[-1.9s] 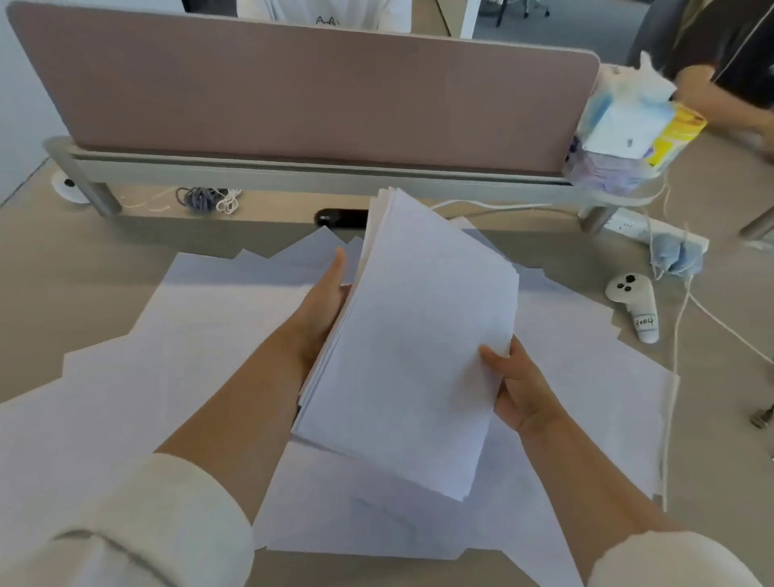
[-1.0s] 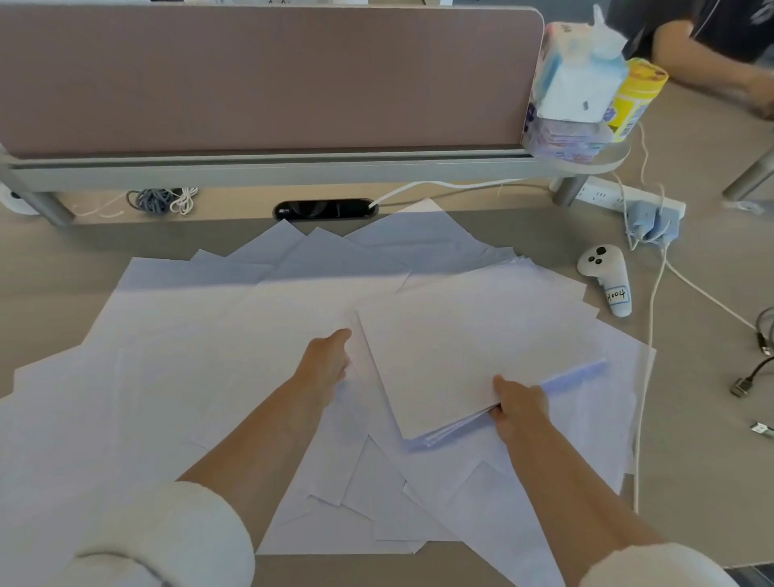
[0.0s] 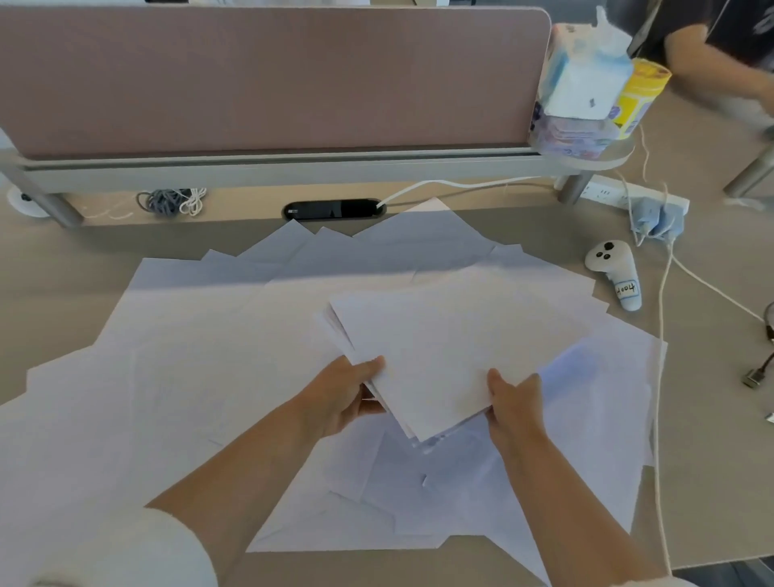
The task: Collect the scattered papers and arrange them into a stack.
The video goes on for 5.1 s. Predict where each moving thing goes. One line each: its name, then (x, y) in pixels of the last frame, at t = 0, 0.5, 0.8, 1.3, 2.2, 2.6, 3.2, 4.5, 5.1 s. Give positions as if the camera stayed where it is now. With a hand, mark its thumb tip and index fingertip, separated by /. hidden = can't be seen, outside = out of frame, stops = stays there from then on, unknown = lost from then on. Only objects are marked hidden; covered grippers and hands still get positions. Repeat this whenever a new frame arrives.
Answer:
stack of white papers: (450, 349) (357, 399) (339, 416) (351, 446) (421, 389) (494, 335) (509, 364) (514, 342) (517, 357)
left hand: (383, 359)/(393, 356) (278, 354)/(284, 365) (272, 363)/(276, 358) (279, 420)/(271, 397) (324, 345)/(342, 333) (370, 325)/(375, 335) (436, 424)/(448, 346) (463, 368)/(498, 367) (466, 431)/(488, 380)
right hand: (488, 371)/(503, 370) (407, 368)/(414, 335) (375, 364)/(372, 343) (397, 420)/(401, 398) (478, 368)/(475, 350) (540, 351)/(547, 337) (550, 370)/(561, 348) (550, 353)/(567, 342) (549, 389)/(588, 362)

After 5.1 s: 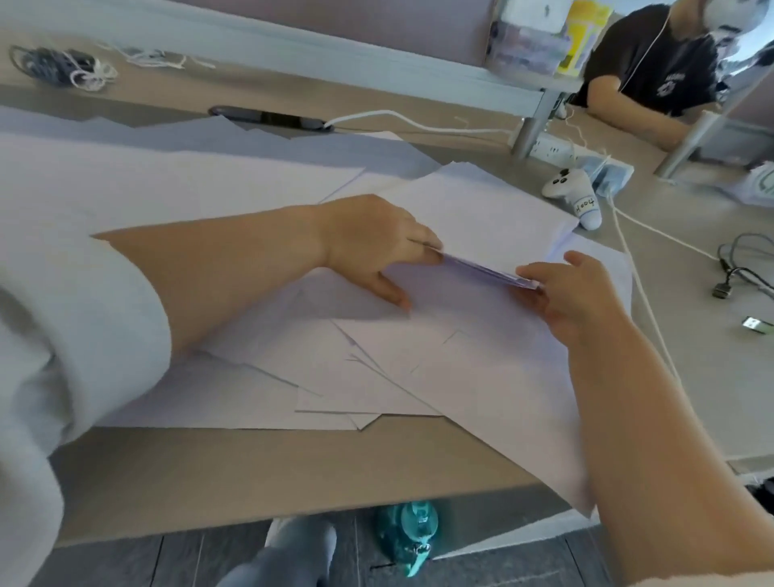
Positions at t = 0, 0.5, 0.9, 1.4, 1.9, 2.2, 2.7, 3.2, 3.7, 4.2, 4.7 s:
stack of white papers: (478, 224) (483, 228) (470, 236) (420, 252) (410, 246) (414, 246) (411, 241) (292, 148) (211, 196) (200, 189) (214, 192)
left hand: (414, 301)/(443, 256) (414, 256)/(438, 266) (391, 234)/(408, 256) (341, 323)/(321, 212) (314, 300)/(320, 197) (315, 294)/(320, 217) (304, 279)/(287, 256) outside/(107, 153) (115, 190)/(94, 163) (139, 229)/(117, 172) (127, 258)/(123, 167)
right hand: (514, 271)/(555, 255) (503, 266)/(546, 244) (508, 262)/(509, 251) (459, 301)/(460, 294) (471, 286)/(479, 279) (457, 273)/(450, 274) (458, 281)/(445, 261) (344, 205)/(355, 162) (272, 208)/(281, 214) (260, 188)/(262, 184) (275, 211)/(276, 191)

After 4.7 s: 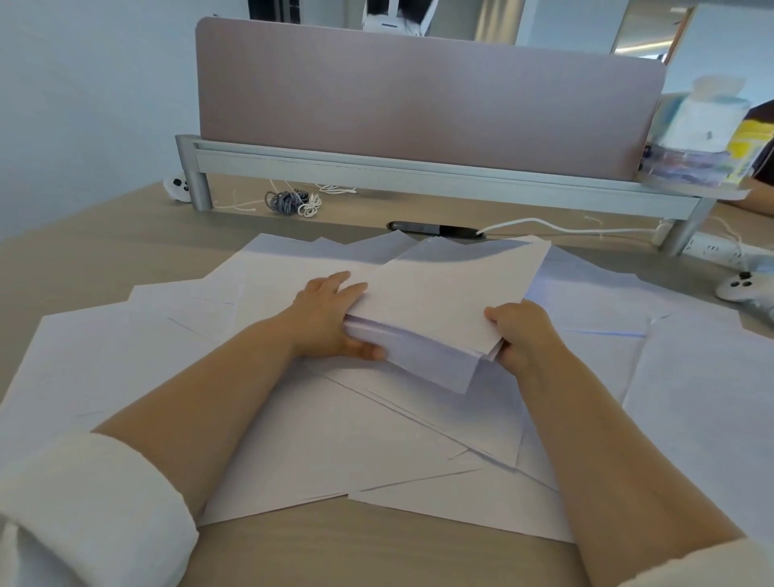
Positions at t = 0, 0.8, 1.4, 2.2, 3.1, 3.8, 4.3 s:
stack of white papers: (438, 303) (451, 341) (448, 332) (457, 339) (456, 340) (362, 283) (339, 339)
left hand: (384, 356)/(366, 281) (391, 341)/(349, 327) (394, 332)/(358, 314) (397, 384)/(390, 297) (377, 410)/(372, 369) (191, 325)/(202, 328) (211, 318)/(210, 331)
right hand: (485, 318)/(482, 300) (521, 341)/(520, 340) (520, 324)/(528, 325) (517, 328)/(518, 329) (505, 356)/(503, 358) (423, 315)/(420, 316) (406, 334)/(417, 326)

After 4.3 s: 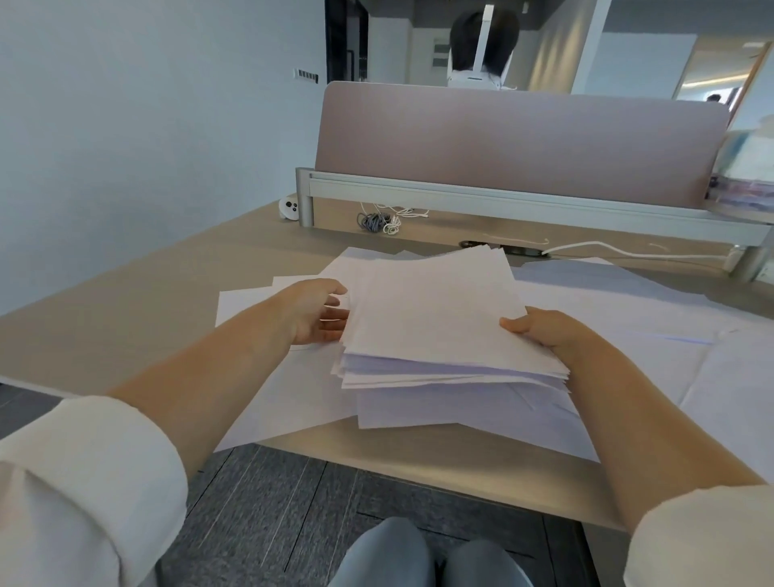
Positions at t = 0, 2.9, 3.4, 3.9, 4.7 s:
stack of white papers: (438, 321) (433, 336) (439, 340) (401, 317) (338, 346)
white paper sheet: (288, 387) (288, 387) (288, 387) (288, 387) (229, 335)
left hand: (347, 296)/(343, 306) (392, 300)/(397, 304) (398, 302)/(379, 300) (336, 295)/(337, 302) (242, 312)/(241, 320)
right hand: (496, 317)/(501, 316) (532, 296)/(505, 311) (513, 328)/(498, 323) (465, 318)/(462, 308) (389, 321)/(391, 322)

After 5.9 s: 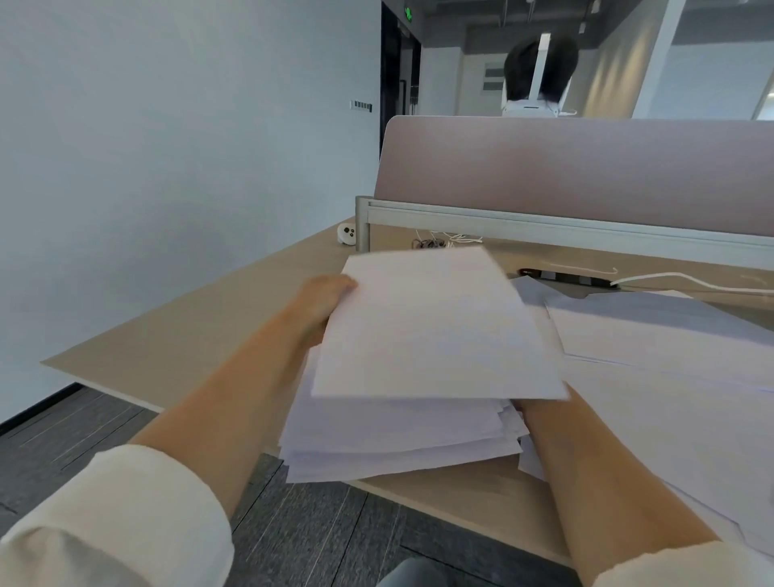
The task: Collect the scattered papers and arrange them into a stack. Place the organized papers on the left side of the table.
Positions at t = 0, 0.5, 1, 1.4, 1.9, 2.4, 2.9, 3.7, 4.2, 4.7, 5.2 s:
stack of white papers: hidden (396, 380) (390, 376) (328, 328) (220, 344) (220, 342) (201, 350) stops
white paper sheet: hidden hidden hidden hidden (430, 316) (430, 316) (430, 316) (442, 317) (426, 331) (428, 330) (427, 317)
left hand: (356, 286)/(359, 292) (338, 335)/(314, 343) (333, 334)/(325, 345) (260, 336)/(264, 344) (151, 349)/(142, 338) (244, 321)/(241, 299) (382, 328)/(363, 317) (398, 313)/(389, 314) (383, 297)/(380, 320) (364, 317)/(354, 317) (383, 322)/(371, 307)

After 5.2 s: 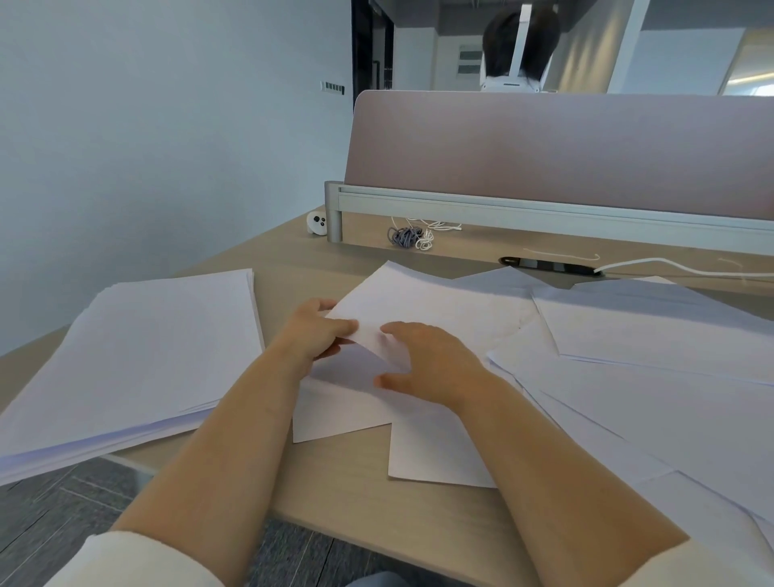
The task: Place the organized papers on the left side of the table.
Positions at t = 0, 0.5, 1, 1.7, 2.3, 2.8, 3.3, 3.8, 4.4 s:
white paper sheet: (405, 315) (398, 319) (396, 318) (383, 324) (391, 307) (390, 307) (394, 306) (410, 277) (386, 300)
white paper sheet: (345, 399) (345, 399) (345, 399) (345, 399) (345, 399) (345, 399) (345, 378) (351, 352) (348, 322)
left hand: (355, 323)/(342, 306) (328, 324)/(319, 306) (338, 320)/(334, 328) (341, 344)/(310, 328) (321, 318)/(312, 319) (314, 316)/(314, 320) (373, 361)/(321, 319) (336, 314)/(329, 306) (369, 329)/(383, 318)
right hand: (375, 376)/(380, 320) (442, 359)/(432, 329) (417, 357)/(407, 313) (424, 331)/(396, 298) (396, 357)/(393, 325) (362, 394)/(387, 331) (369, 392)/(392, 325) (435, 336)/(415, 271) (402, 334)/(380, 309)

